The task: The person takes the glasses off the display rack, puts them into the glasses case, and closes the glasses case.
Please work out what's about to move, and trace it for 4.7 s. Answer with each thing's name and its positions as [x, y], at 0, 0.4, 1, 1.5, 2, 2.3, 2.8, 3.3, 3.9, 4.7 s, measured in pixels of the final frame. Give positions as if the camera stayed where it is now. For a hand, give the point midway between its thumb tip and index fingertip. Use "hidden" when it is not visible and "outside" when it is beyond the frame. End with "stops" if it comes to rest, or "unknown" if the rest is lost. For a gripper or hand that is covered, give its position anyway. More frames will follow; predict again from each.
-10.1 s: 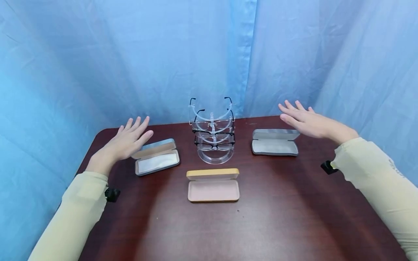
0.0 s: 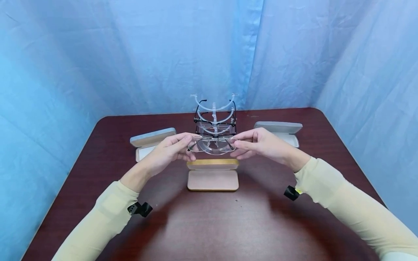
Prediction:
yellow glasses case: [213, 176] [213, 176] [213, 176] [213, 175] [213, 169] stops
thin metal-framed glasses: [213, 143] [214, 156] [215, 171] [213, 175] [213, 170] stops
left hand: [201, 138] [203, 155] [201, 172] [200, 177] [200, 170] [200, 170] [199, 170] [197, 172] [198, 172] [195, 168]
right hand: [235, 144] [237, 155] [238, 170] [235, 174] [234, 169] [234, 167] [234, 167] [235, 168] [235, 169] [240, 165]

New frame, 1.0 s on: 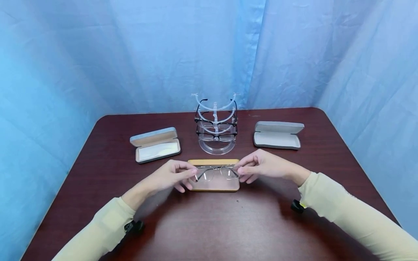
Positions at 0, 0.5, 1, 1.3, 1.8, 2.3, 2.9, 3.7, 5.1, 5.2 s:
yellow glasses case: [214, 176] [214, 175] [213, 169] stops
left hand: [202, 173] [200, 178] [200, 171] [200, 170] [199, 171] [198, 172] [198, 172] [196, 169] [194, 158] [194, 159]
right hand: [239, 171] [236, 175] [235, 170] [234, 167] [235, 168] [236, 168] [236, 169] [241, 165] [238, 152] [237, 153]

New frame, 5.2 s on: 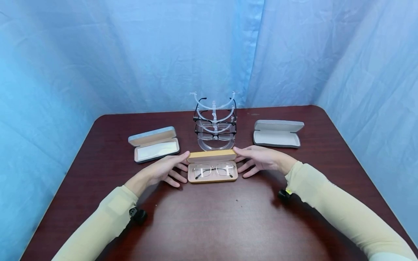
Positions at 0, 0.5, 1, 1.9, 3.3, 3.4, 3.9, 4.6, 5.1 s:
left hand: [193, 158] [194, 156] [195, 154] [196, 159] [195, 163] [195, 164] [195, 165] [192, 157] [191, 133]
right hand: [237, 152] [236, 151] [236, 153] [237, 156] [236, 159] [235, 162] [235, 163] [237, 156] [246, 131]

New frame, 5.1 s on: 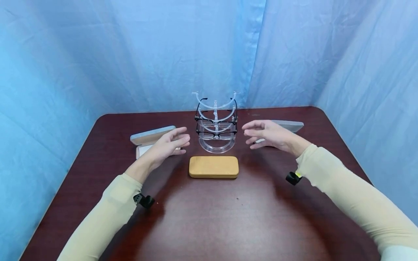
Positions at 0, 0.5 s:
left hand: [192, 132] [192, 117]
right hand: [247, 131] [254, 112]

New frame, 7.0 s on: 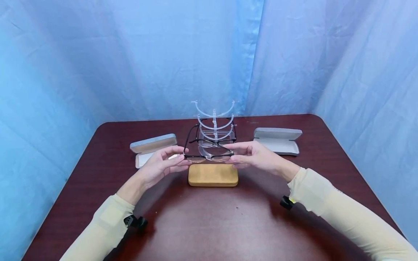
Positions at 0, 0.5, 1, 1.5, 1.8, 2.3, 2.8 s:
black-framed glasses: [208, 157] [208, 158] [206, 156] [204, 153] stops
right hand: [230, 153] [228, 157] [227, 152] [226, 147] stops

